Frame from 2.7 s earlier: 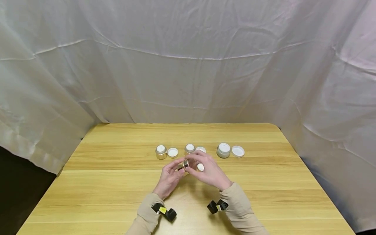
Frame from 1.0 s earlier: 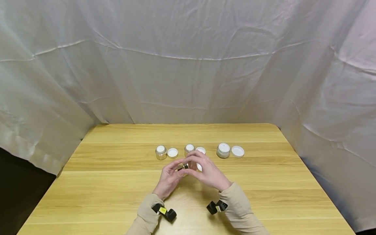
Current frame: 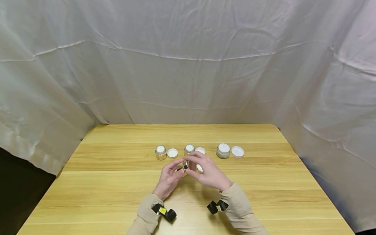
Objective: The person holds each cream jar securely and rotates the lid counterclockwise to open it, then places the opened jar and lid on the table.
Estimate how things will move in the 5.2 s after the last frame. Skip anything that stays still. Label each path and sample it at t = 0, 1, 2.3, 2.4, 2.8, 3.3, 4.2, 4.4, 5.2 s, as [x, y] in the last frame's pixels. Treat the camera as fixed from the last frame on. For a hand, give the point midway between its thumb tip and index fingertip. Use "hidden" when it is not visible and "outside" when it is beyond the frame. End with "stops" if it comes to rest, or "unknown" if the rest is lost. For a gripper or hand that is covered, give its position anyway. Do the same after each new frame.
small gold cream jar: [181, 169] [181, 169] [177, 164] [174, 164] [166, 161] [157, 158] [151, 156] stops
gold jar lid with white lining: [186, 166] [186, 167] hidden hidden [193, 161] [180, 167] [173, 176] [172, 175] [172, 170]
left hand: [184, 166] [185, 166] [176, 160] [174, 160] [167, 159] [159, 157] [152, 154] stops
right hand: [185, 165] [185, 168] [187, 156] [187, 156] [184, 160] [179, 170] [171, 178] [171, 174] [172, 168]

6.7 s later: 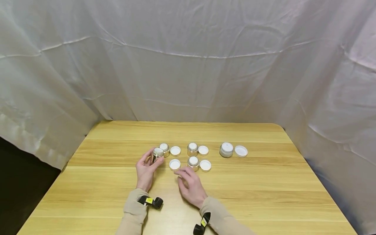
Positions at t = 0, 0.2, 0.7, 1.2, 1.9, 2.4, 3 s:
small gold cream jar: [158, 155] [159, 157] [161, 160] stops
right hand: [177, 175] [187, 175] [227, 159] [230, 158] stops

